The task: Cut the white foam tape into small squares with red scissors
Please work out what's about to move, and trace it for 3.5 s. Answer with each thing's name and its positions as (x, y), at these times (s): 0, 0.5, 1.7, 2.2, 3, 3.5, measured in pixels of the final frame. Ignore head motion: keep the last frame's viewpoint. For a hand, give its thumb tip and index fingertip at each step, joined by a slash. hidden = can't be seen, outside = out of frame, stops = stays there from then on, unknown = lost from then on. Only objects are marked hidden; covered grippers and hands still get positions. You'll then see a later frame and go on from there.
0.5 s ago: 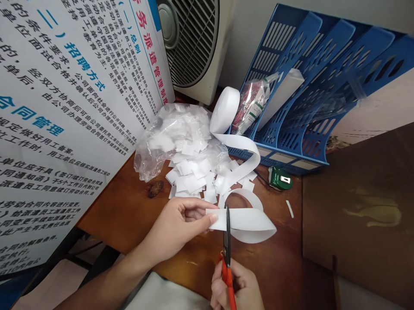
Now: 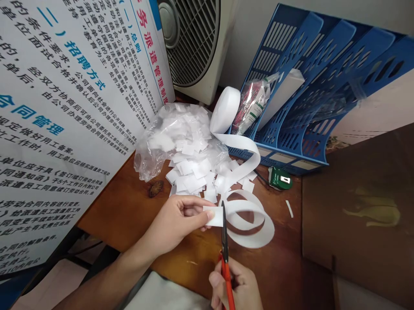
red-handled scissors: (225, 246) (306, 236) hidden (351, 251) (295, 257) (296, 259)
long white foam tape strip: (249, 220) (253, 216) hidden (277, 217) (288, 225) (284, 226)
small white tape square: (214, 216) (193, 224) (204, 231) (225, 247) (240, 232) (237, 230)
left hand: (216, 213)/(216, 210) (198, 183)/(195, 184) (200, 227)/(201, 234) (224, 241)/(217, 237) (244, 234)/(232, 227) (241, 228)/(229, 221)
right hand: (204, 268)/(215, 284) (272, 237)/(281, 239) unknown

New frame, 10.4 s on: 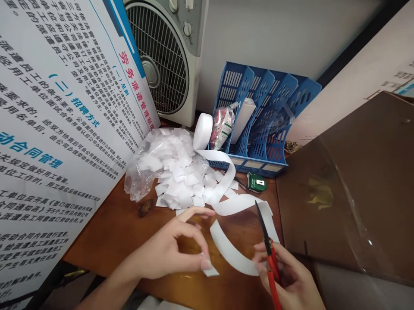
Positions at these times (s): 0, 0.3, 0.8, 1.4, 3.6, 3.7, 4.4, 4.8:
red-handled scissors: (268, 247) (269, 246) (253, 230) (232, 221) hidden (216, 254) stops
long white foam tape strip: (259, 224) (255, 226) (247, 221) (253, 213) (241, 219) stops
small white tape square: (210, 270) (213, 260) (222, 251) (217, 246) (205, 221) stops
left hand: (212, 269)/(208, 265) (219, 251)/(215, 250) (225, 241)/(220, 246) (222, 236)/(216, 230) (203, 215)/(206, 216) stops
right hand: (255, 261)/(255, 248) (256, 258)/(252, 251) (242, 248)/(242, 238) (222, 240)/(228, 238) unknown

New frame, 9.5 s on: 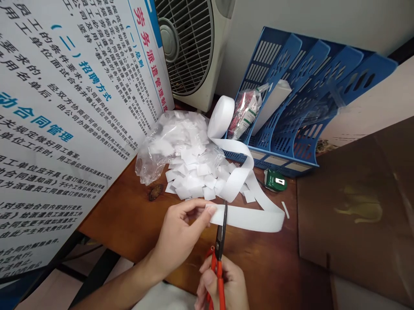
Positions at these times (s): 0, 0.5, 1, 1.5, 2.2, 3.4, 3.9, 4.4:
red-handled scissors: (219, 248) (252, 259) (232, 225) (269, 235) (247, 215) hidden hidden (223, 254)
long white foam tape strip: (260, 220) (245, 209) (254, 209) (263, 217) (269, 212) (264, 218) (257, 211) (260, 221)
small white tape square: (217, 214) (218, 225) (220, 237) (222, 249) (228, 241) (214, 217) (212, 207) (218, 218)
left hand: (215, 208)/(217, 210) (195, 190)/(196, 185) (187, 175)/(187, 175) (224, 243)/(220, 242) (233, 230)/(231, 228) (214, 210)/(216, 213) (208, 203)/(211, 203) (214, 211)/(217, 211)
right hand: (204, 266)/(201, 278) (223, 255)/(232, 260) (230, 240)/(229, 238) (254, 247)/(253, 240) (236, 235)/(240, 230) unknown

